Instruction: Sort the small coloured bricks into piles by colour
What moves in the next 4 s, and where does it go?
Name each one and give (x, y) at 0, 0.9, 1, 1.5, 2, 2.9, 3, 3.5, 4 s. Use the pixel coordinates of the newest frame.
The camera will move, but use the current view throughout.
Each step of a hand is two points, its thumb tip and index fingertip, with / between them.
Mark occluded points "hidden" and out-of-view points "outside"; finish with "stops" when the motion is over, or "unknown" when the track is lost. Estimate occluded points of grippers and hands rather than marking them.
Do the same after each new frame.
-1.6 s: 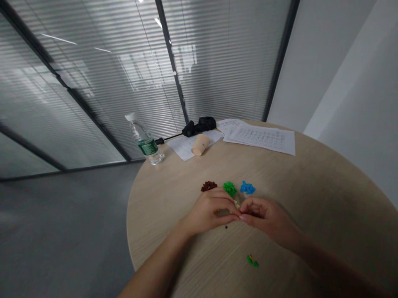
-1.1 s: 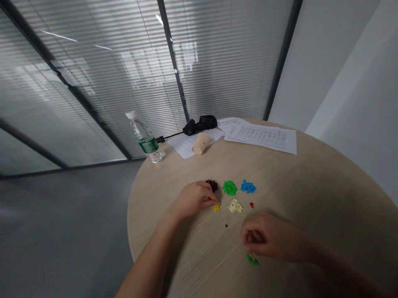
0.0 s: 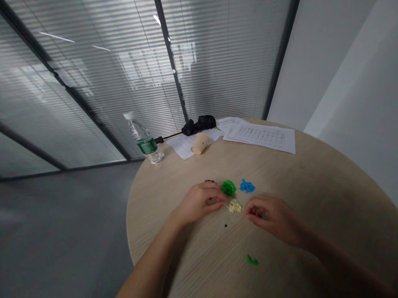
small yellow brick: (247, 239) (240, 214) (234, 212) (217, 204) (217, 205) hidden hidden hidden hidden
small green brick: (255, 262) (255, 262) (255, 262) (255, 262) (254, 261) (251, 258) (250, 255) (242, 209) (227, 185)
left hand: (225, 203)/(225, 204) (240, 215)/(236, 218) (232, 212)/(230, 214) (212, 203)/(214, 206) (214, 199)/(216, 202) (217, 199)/(219, 204) (219, 198)/(222, 202) (244, 215)/(245, 210) (227, 187)/(228, 185)
right hand: (249, 217)/(248, 221) (241, 215)/(246, 212) (242, 213)/(247, 210) (258, 251)/(251, 249) (262, 264)/(258, 261) (257, 259)/(255, 261) (255, 254)/(254, 257) (241, 210)/(244, 214) (250, 250)/(247, 253)

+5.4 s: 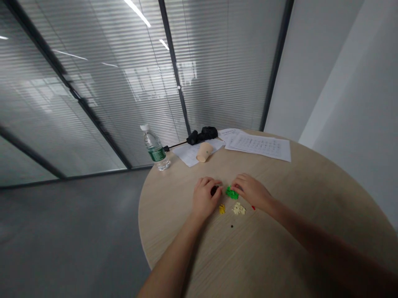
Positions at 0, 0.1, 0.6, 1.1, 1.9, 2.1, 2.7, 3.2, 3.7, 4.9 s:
left hand: (220, 187)/(221, 184) (219, 187)/(221, 183) (240, 207)/(227, 177) (219, 249)/(204, 213) (219, 245)/(205, 211) (218, 245)/(205, 212) (219, 245)/(207, 211) (225, 249)/(208, 207) (233, 242)/(213, 192) (227, 224)/(223, 176)
right hand: (232, 188)/(234, 192) (231, 187)/(233, 191) (254, 221)/(254, 189) (261, 242)/(267, 210) (257, 242)/(267, 210) (257, 241)/(267, 210) (257, 242)/(267, 209) (254, 239)/(266, 204) (241, 224)/(250, 187) (226, 223)/(218, 182)

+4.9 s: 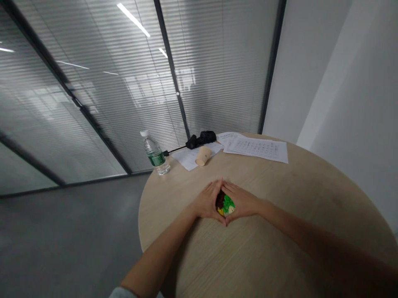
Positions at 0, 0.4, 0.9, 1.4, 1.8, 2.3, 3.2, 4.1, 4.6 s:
pile of small coloured bricks: (225, 204) (225, 200) (224, 197) (221, 203) (216, 202) (221, 204) (219, 205) stops
left hand: (227, 227)/(222, 179) (226, 210)/(221, 183) (220, 194)/(221, 183) (211, 184)/(213, 180) (208, 181)/(210, 175) (214, 194)/(215, 183) (212, 200)/(215, 187) (205, 185)/(212, 183) (227, 237)/(216, 190)
right hand: (225, 226)/(218, 185) (225, 207)/(218, 190) (225, 192)/(216, 188) (214, 222)/(213, 194) (211, 207)/(207, 194) (220, 195)/(213, 192) (221, 200)/(212, 193) (213, 203)/(209, 199) (217, 204)/(216, 190)

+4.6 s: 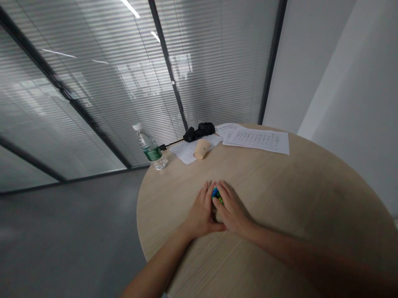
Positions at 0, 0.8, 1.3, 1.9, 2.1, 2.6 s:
pile of small coloured bricks: (216, 197) (209, 200) stops
left hand: (226, 230)/(214, 185) (218, 209)/(212, 181) (256, 232)/(251, 202) (243, 217)/(242, 195) stops
right hand: (215, 199)/(214, 184) (207, 187)/(207, 178) (252, 205)/(245, 193) (250, 213)/(245, 195) stops

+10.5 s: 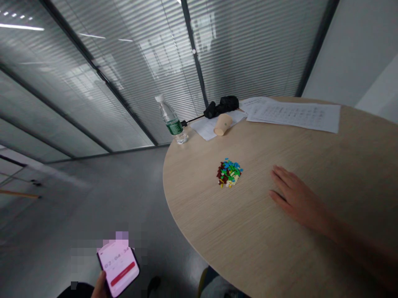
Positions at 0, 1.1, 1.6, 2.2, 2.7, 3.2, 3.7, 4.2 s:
pile of small coloured bricks: (229, 173) (229, 173) (229, 173) (229, 173) (229, 173) (228, 173) (242, 182) (261, 184)
right hand: (270, 192)/(268, 173) (267, 190)/(266, 172) (269, 190)/(268, 173) (276, 187)/(272, 173) (277, 190)/(272, 175) (236, 191)/(236, 162) (236, 192)/(230, 164) (264, 197)/(254, 170)

